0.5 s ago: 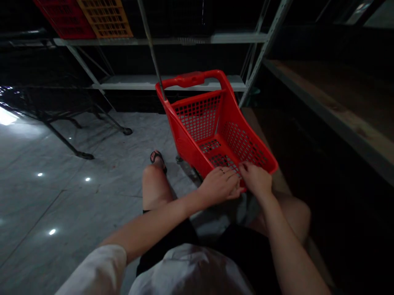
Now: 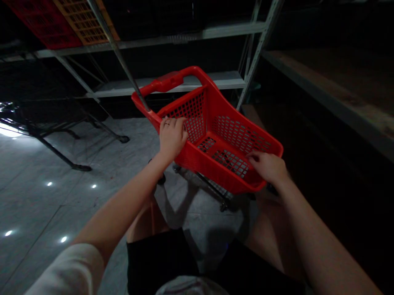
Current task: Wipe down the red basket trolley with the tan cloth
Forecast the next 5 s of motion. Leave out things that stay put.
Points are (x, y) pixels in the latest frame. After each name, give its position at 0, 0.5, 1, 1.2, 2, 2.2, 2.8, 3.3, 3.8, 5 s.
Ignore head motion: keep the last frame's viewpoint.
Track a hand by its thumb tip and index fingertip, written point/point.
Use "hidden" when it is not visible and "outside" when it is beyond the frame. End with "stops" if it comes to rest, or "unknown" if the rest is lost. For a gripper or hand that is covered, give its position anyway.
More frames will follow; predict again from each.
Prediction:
red basket trolley: (209, 139) (207, 130) (207, 130) (202, 128) (199, 130) (203, 132) (206, 127) (200, 130) (199, 125) (190, 125)
tan cloth: hidden hidden hidden hidden (210, 156) (222, 154) (190, 138) (268, 152) (194, 137) (230, 157)
left hand: (182, 128)/(185, 119) (244, 161)/(246, 155) (181, 124)/(182, 120) (223, 145)/(224, 141) (207, 161)/(211, 144) (168, 134)/(165, 129) (179, 131)/(172, 129) (182, 131)/(176, 131) (173, 128)/(166, 129) (218, 163)/(210, 163)
right hand: (251, 157)/(249, 157) (255, 146)/(251, 147) (253, 142)/(248, 143) (253, 142)/(248, 143) (215, 151)/(216, 143) (221, 156)/(221, 149) (189, 138)/(187, 131) (261, 153)/(261, 150) (193, 138)/(194, 138) (240, 157)/(231, 154)

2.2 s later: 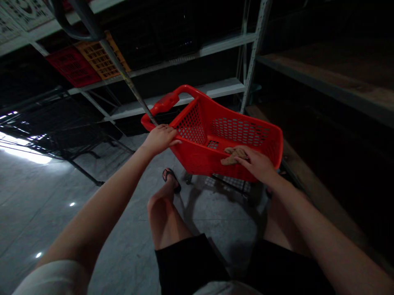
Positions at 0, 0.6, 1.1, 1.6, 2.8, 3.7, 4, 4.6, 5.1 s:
red basket trolley: (214, 138) (215, 133) (211, 136) (209, 131) (201, 133) (191, 132) (193, 130) (219, 126) (241, 126)
tan cloth: (235, 156) (202, 144) (280, 149) (206, 144) (243, 158) (228, 156) (213, 167) (226, 153) (225, 162)
left hand: (182, 143)/(179, 139) (192, 139)/(185, 139) (195, 139)/(189, 140) (186, 137)/(180, 139) (232, 164)/(224, 165) (194, 158)/(190, 164) (186, 159)/(185, 162) (192, 161)/(190, 166) (217, 171)/(212, 169)
right hand: (235, 158)/(233, 151) (201, 144)/(199, 138) (274, 150)/(273, 148) (206, 144)/(206, 144) (253, 156)/(243, 155) (229, 154)/(227, 157) (212, 166)/(213, 166) (233, 148)/(230, 147) (225, 159)/(221, 160)

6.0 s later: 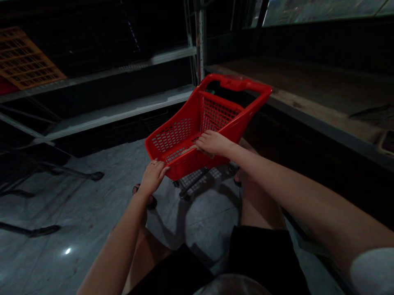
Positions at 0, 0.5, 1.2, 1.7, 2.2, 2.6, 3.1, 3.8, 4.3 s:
red basket trolley: (203, 129) (197, 126) (200, 116) (200, 117) (192, 119) (188, 114) (182, 117) (179, 118) (179, 119)
tan cloth: (200, 147) (223, 124) (194, 132) (201, 132) (203, 132) (184, 147) (190, 141) (196, 127) (184, 140)
left hand: (168, 167)/(165, 172) (167, 159)/(165, 164) (166, 149)/(164, 154) (168, 148)/(165, 153) (173, 148)/(169, 152) (174, 145)/(171, 151) (172, 146)/(169, 153) (168, 147)/(166, 154) (166, 148)/(164, 155)
right hand: (199, 146)/(200, 146) (224, 122)/(222, 116) (199, 136)/(200, 132) (199, 129)/(207, 118) (204, 133)/(203, 125) (182, 146)/(181, 146) (194, 131)/(195, 133) (193, 129)/(197, 125) (183, 137)/(186, 134)

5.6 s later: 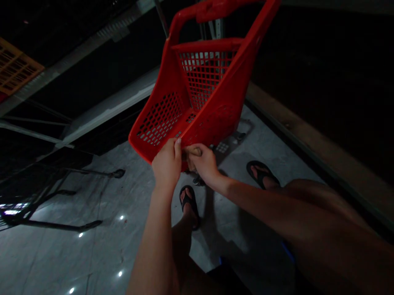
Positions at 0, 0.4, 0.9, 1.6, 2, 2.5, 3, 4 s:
red basket trolley: (194, 100) (195, 105) (190, 111) (193, 105) (191, 103) (189, 104) (188, 102) (184, 106)
tan cloth: (193, 157) (249, 89) (247, 87) (226, 116) (209, 141) (227, 109) (210, 131) hidden
left hand: (179, 141)/(179, 145) (180, 151)/(179, 151) (170, 155)/(167, 159) (172, 153)/(167, 155) (172, 151)/(167, 154) (173, 150)/(169, 154) (176, 149)/(173, 151) (176, 153)/(173, 157)
right hand: (187, 157)/(187, 153) (246, 89)/(253, 83) (234, 94)/(238, 88) (225, 113)/(228, 108) (204, 144)/(205, 139) (225, 107)/(228, 103) (207, 123)/(210, 121) unknown

